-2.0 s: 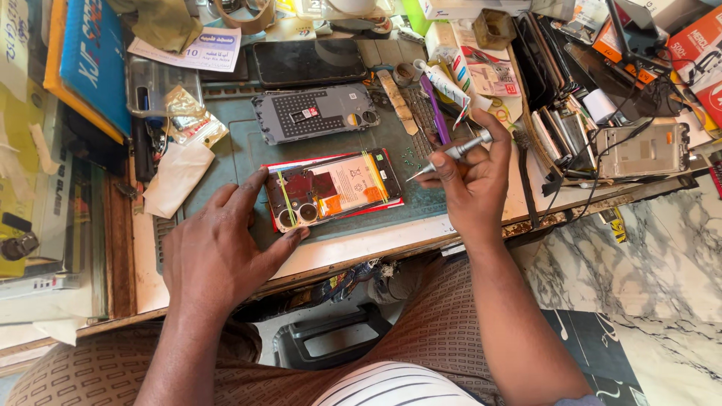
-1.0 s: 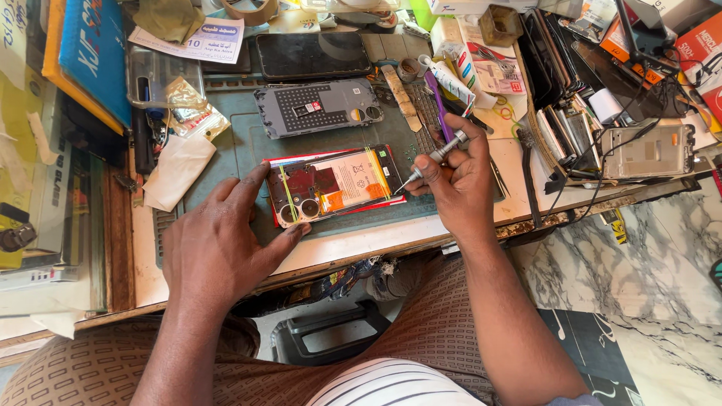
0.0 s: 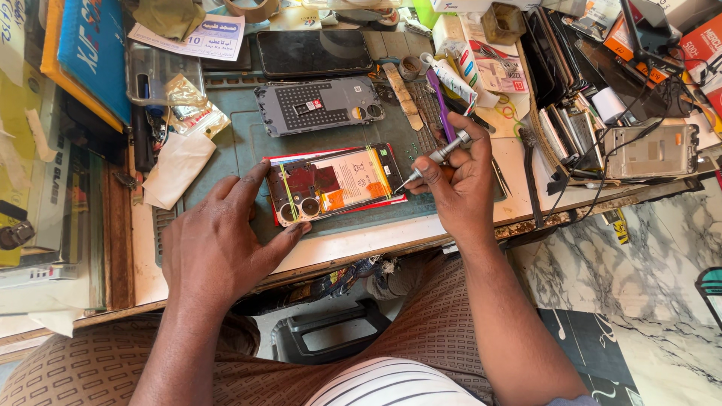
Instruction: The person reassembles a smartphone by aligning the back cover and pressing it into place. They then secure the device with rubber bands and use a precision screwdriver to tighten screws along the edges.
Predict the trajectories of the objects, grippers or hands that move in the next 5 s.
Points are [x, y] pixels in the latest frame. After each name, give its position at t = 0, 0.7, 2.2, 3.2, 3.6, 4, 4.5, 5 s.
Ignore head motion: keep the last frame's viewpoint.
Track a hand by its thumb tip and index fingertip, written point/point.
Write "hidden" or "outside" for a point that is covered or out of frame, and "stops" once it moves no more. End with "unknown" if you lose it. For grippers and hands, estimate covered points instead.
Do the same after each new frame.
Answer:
silver precision screwdriver: [435, 158] [433, 165] [420, 171] [421, 173] [483, 142] [467, 143] [475, 148] [472, 149]
right hand: [421, 159]/[452, 116] [412, 174]/[443, 124] [409, 185]/[421, 130] [402, 187]/[424, 132] [465, 139]/[524, 101] [447, 143]/[492, 103] [456, 143]/[503, 110] [452, 145]/[496, 108]

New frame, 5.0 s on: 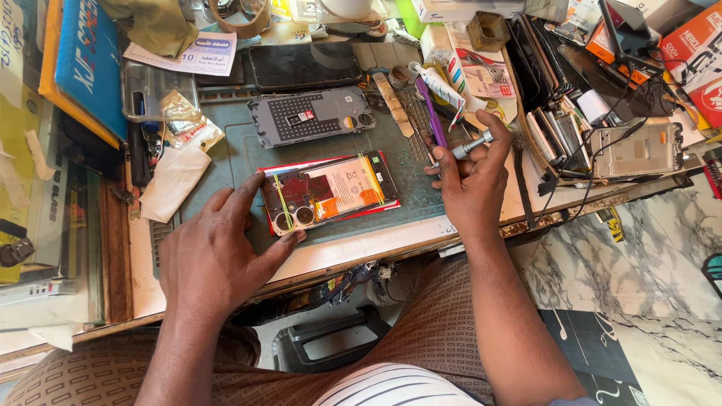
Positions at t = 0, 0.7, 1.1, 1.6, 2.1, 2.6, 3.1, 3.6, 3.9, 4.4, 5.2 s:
silver precision screwdriver: [460, 152] [437, 154] [424, 159] [418, 159] [406, 151] [405, 151] [405, 154] [408, 155] [446, 144] [453, 150] [424, 153]
right hand: [441, 149]/[481, 111] [416, 157]/[466, 113] [402, 169]/[446, 120] [394, 166]/[433, 118] [391, 168]/[402, 113] [394, 165]/[399, 114] [391, 167]/[403, 114] [390, 167]/[410, 113] [429, 148]/[471, 102] [437, 150]/[475, 107] [412, 161]/[443, 118]

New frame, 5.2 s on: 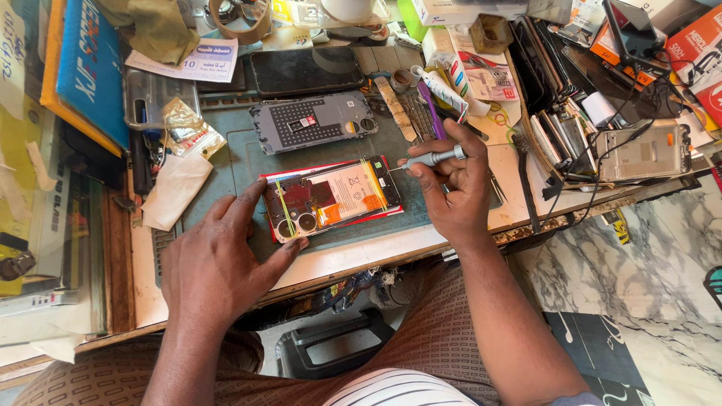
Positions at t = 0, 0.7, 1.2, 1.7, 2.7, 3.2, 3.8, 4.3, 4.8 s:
silver precision screwdriver: [429, 159] [427, 165] [426, 167] [426, 167] [423, 164] [408, 147] stops
right hand: [416, 167]/[448, 124] [414, 171]/[439, 137] [413, 173]/[438, 139] [412, 173]/[437, 139] [409, 171]/[437, 130] [386, 160]/[402, 110] [394, 163]/[404, 109] [394, 158]/[405, 106] [395, 164]/[410, 106]

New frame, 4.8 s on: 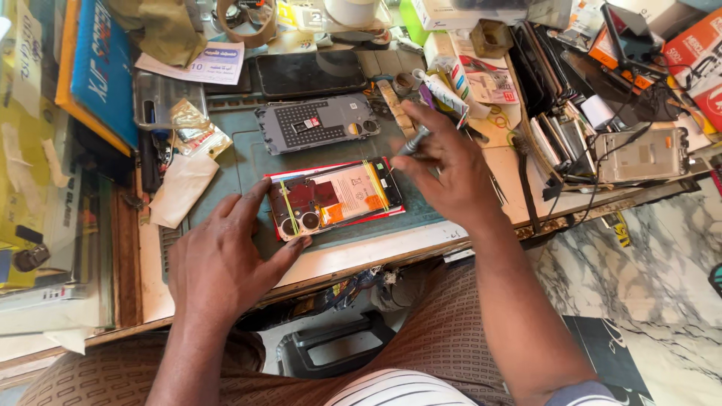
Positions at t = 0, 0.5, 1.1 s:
silver precision screwdriver: [411, 145] [412, 147] [468, 151]
right hand: [399, 163]/[413, 107] [399, 161]/[415, 107] [453, 149]/[492, 109]

